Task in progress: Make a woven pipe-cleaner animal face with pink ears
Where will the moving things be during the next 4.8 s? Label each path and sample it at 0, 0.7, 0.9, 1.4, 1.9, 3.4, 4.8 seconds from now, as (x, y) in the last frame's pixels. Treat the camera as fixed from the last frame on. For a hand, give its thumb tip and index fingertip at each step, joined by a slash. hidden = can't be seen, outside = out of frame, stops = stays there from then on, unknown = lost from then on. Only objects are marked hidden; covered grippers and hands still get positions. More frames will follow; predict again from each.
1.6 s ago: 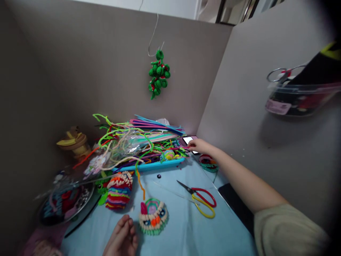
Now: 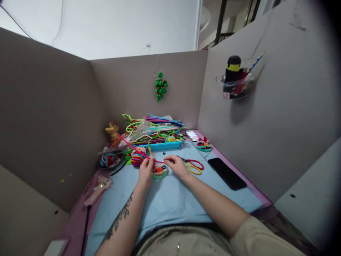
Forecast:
pink pipe cleaner: (139, 151) (144, 151) (147, 144) (148, 151) (145, 152) (164, 144) (186, 155)
left hand: (154, 159)/(155, 161) (154, 162)/(152, 155) (156, 163)/(153, 155) (160, 165)/(160, 161) (159, 167)/(161, 163) (161, 167)/(160, 166) (167, 172)/(167, 172)
right hand: (165, 162)/(164, 161) (160, 169)/(157, 169) (160, 171)/(157, 170) (163, 168)/(161, 168) (159, 171)/(153, 169) (164, 171)/(161, 172) (166, 166)/(167, 167)

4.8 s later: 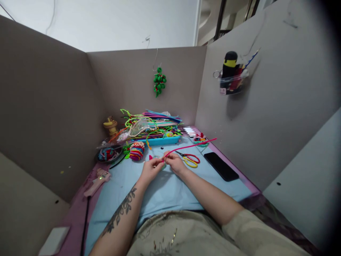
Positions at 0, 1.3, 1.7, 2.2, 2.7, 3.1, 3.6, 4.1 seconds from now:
pink pipe cleaner: (183, 148) (173, 144) (183, 168) (173, 183) (181, 157) (180, 153) (171, 144) (170, 146)
left hand: (164, 164)/(164, 164) (164, 163)/(162, 166) (160, 159)/(159, 161) (159, 158)/(158, 157) (159, 159)/(159, 161) (161, 160)/(161, 164) (166, 164)/(165, 169) (166, 163)/(164, 168)
right hand: (163, 158)/(164, 160) (162, 159)/(162, 159) (162, 160)/(161, 159) (160, 163)/(157, 160) (163, 158)/(161, 158) (163, 159)/(161, 158) (164, 160)/(163, 160) (164, 159)/(165, 160)

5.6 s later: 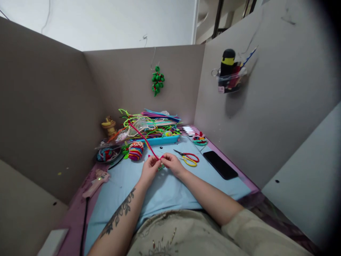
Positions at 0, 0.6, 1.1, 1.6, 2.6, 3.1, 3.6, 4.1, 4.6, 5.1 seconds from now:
pink pipe cleaner: (147, 142) (141, 152) (149, 142) (150, 142) (166, 142) (164, 142) (161, 141) (167, 143) stops

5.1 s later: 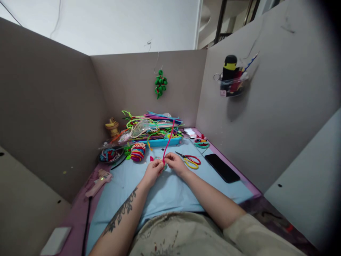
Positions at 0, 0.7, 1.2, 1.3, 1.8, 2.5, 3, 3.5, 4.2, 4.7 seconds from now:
pink pipe cleaner: (168, 144) (175, 145) (174, 147) (175, 148) (180, 153) (167, 173) (178, 173) (178, 161) (175, 154) (163, 151)
left hand: (165, 163)/(163, 168) (167, 164)/(164, 170) (166, 164)/(165, 168) (166, 164)/(165, 168) (164, 160)/(162, 165) (153, 156)/(151, 160) (159, 159)/(159, 161) (160, 159)/(161, 160) (161, 163)/(162, 165) (166, 168)/(161, 174)
right hand: (164, 159)/(165, 160) (165, 160)/(167, 160) (165, 162)/(165, 162) (165, 160)/(166, 160) (169, 156)/(169, 157) (158, 171)/(156, 165) (159, 164)/(160, 166) (162, 162)/(160, 164) (166, 164)/(165, 166) (164, 164)/(163, 163)

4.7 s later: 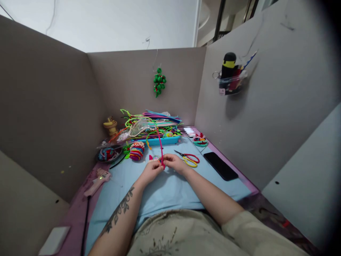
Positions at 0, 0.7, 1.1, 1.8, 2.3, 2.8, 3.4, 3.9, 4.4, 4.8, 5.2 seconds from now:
pink pipe cleaner: (161, 149) (169, 153) (171, 151) (171, 151) (171, 153) (172, 164) (167, 172) (171, 159) stops
left hand: (164, 167)/(160, 173) (165, 170)/(162, 175) (164, 167)/(161, 172) (163, 165)/(164, 160) (162, 164)/(162, 165) (159, 159)/(158, 162) (157, 158)/(155, 160) (160, 160)/(159, 163) (157, 158)/(158, 162) (159, 161)/(159, 158) (160, 161)/(160, 164)

